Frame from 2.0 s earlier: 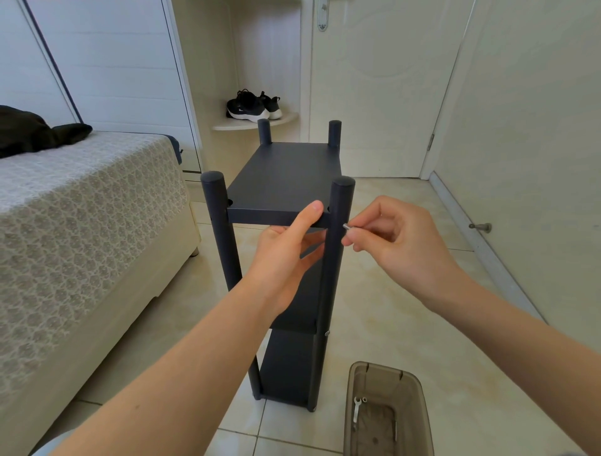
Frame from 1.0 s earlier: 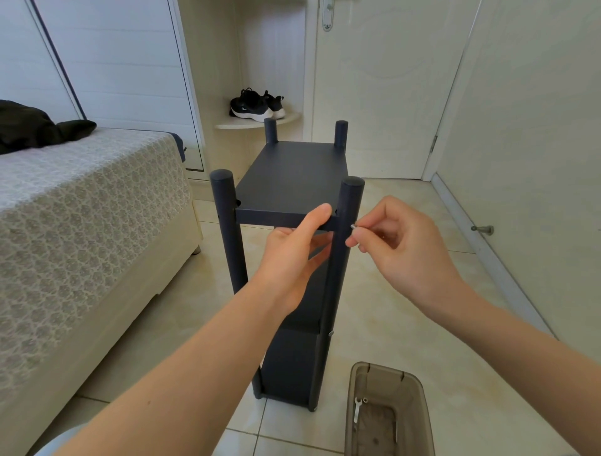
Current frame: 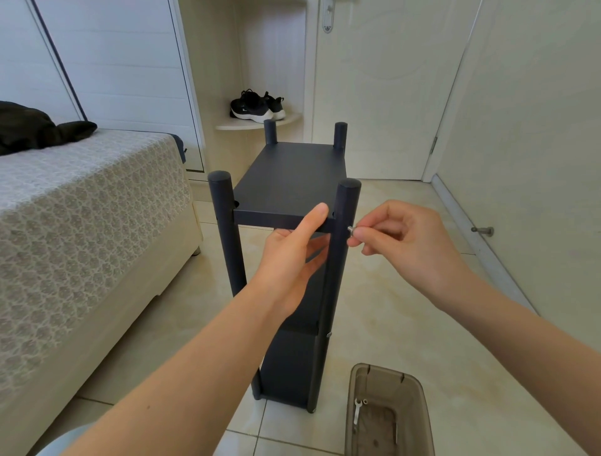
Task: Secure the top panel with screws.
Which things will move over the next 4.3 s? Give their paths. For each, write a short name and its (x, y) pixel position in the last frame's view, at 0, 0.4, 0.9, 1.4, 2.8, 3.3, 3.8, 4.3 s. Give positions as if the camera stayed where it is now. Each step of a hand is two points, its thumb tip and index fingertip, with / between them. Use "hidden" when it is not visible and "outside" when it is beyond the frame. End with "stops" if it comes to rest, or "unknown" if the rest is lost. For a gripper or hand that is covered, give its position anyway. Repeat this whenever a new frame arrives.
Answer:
black three-tier shelf rack: (293, 284) (294, 285) (292, 284) (294, 284) (296, 284) (303, 284) (312, 276) (328, 265)
small metal nut: (364, 401) (364, 401) (364, 401) (364, 401) (364, 401) (364, 401) (364, 401) (371, 384)
left hand: (326, 210)/(332, 220) (326, 209)/(333, 220) (326, 212)/(337, 218) (326, 221)/(321, 239) (348, 222)/(327, 200) (353, 219)/(331, 198) (357, 218)/(336, 203) (364, 219)/(341, 211)
right hand: (355, 227)/(357, 230) (351, 225)/(354, 228) (347, 224)/(353, 225) (345, 231)/(337, 197) (356, 220)/(337, 228) (392, 385)/(395, 401) (372, 414)/(372, 421) (372, 397)/(366, 392)

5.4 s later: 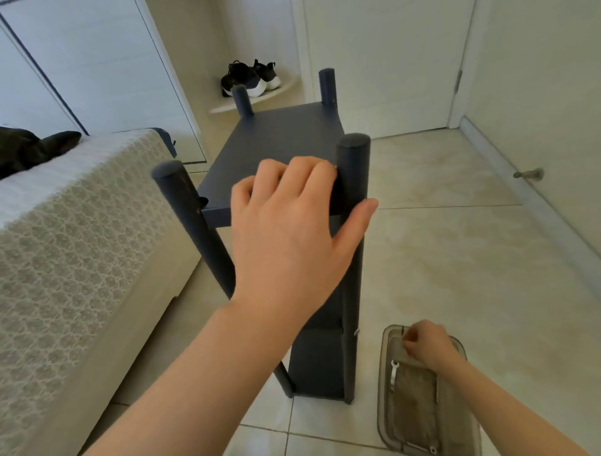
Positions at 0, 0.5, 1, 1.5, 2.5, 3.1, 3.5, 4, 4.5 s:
black three-tier shelf rack: (300, 273) (267, 280) (221, 272) (207, 279) (247, 326) (248, 331) (251, 335) (250, 332) (252, 326)
silver screw: hidden hidden hidden hidden (182, 398) (194, 415) hidden hidden hidden
left hand: (371, 192)/(332, 190) (334, 182)/(309, 145) (219, 158)/(210, 180) (127, 206)/(137, 235) (180, 400)/(182, 379) (193, 421)/(180, 392) (197, 426)/(185, 389) (196, 420)/(196, 376) (201, 417)/(201, 381)
right hand: (408, 344)/(408, 351) (352, 238)/(348, 248) (262, 204)/(246, 220) (198, 217)/(192, 229) (217, 358)/(219, 359) (223, 374)/(226, 379) (228, 385)/(231, 390) (229, 383)/(234, 389) (215, 386)/(219, 387)

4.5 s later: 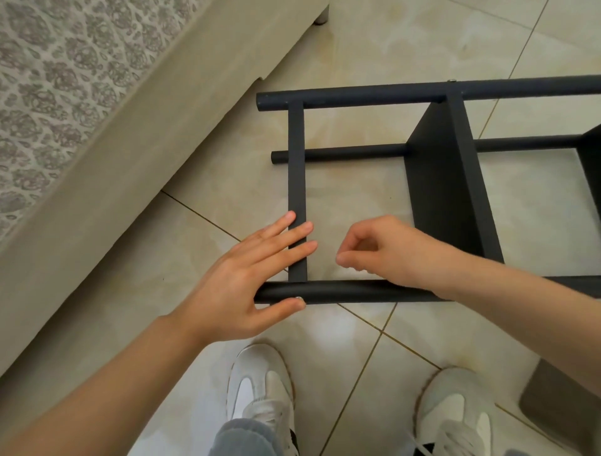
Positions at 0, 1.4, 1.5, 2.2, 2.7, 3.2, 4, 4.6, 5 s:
right hand: (332, 255)/(334, 258) (302, 274)/(295, 282) (302, 275)/(295, 283) (302, 275)/(295, 285) (302, 276)/(296, 287) (304, 278)/(298, 287) (303, 279)/(296, 287) (301, 279)/(291, 284) (300, 279)/(291, 284)

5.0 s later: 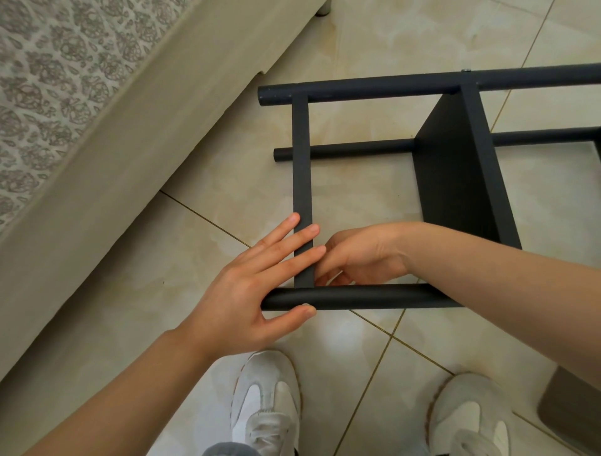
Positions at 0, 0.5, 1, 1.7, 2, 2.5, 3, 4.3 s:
black three-tier shelf rack: (464, 188) (464, 188) (463, 187) (463, 187) (463, 187) (462, 187) (461, 186) (479, 214)
left hand: (315, 298)/(321, 242) (316, 297)/(321, 243) (315, 298)/(321, 244) (313, 298)/(321, 243) (313, 299)/(320, 243) (312, 300)/(322, 244) (311, 302)/(323, 243) (314, 307)/(292, 260)
right hand: (307, 283)/(297, 287) (304, 283)/(294, 288) (310, 283)/(300, 292) (308, 283)/(298, 292) (307, 282)/(296, 291) (308, 284)/(297, 291) (307, 285)/(302, 290) (357, 299)/(336, 284)

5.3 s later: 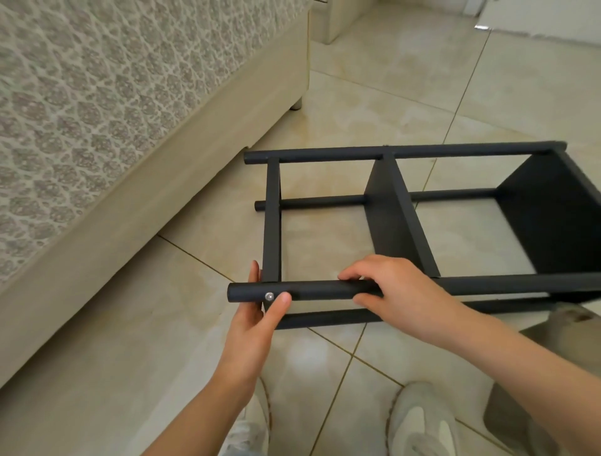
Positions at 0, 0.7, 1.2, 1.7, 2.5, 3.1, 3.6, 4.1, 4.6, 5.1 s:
black three-tier shelf rack: (399, 226) (441, 166) outside outside hidden hidden hidden hidden hidden hidden
left hand: (288, 290)/(255, 252) (301, 140)/(268, 117) outside unknown
right hand: (352, 294)/(335, 278) (402, 195)/(401, 183) (500, 39)/(490, 14) outside unknown

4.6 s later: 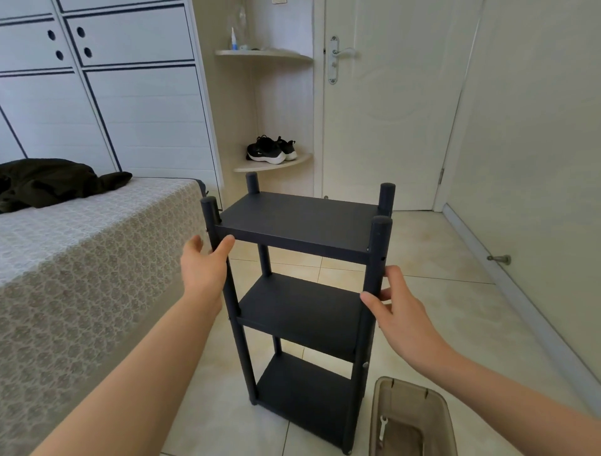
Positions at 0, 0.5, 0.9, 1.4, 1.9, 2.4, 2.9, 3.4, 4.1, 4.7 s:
black three-tier shelf rack: (302, 315) (316, 323) (314, 319) (316, 318) (320, 326) (319, 326) (319, 328) (333, 323) (338, 322) (331, 323)
left hand: (230, 237)/(197, 235) (310, 249)/(322, 259) (345, 255)/(353, 268) (345, 251)/(356, 259) (343, 256)/(363, 265) (352, 262)/(372, 268) (358, 270)/(371, 270) (357, 271)/(376, 276) (357, 269)/(379, 272) (360, 271)/(380, 272)
right hand: (361, 290)/(369, 269) (370, 299)/(369, 282) (368, 300)/(366, 296) (371, 304)/(369, 298) (407, 354)/(404, 355) outside outside outside outside outside

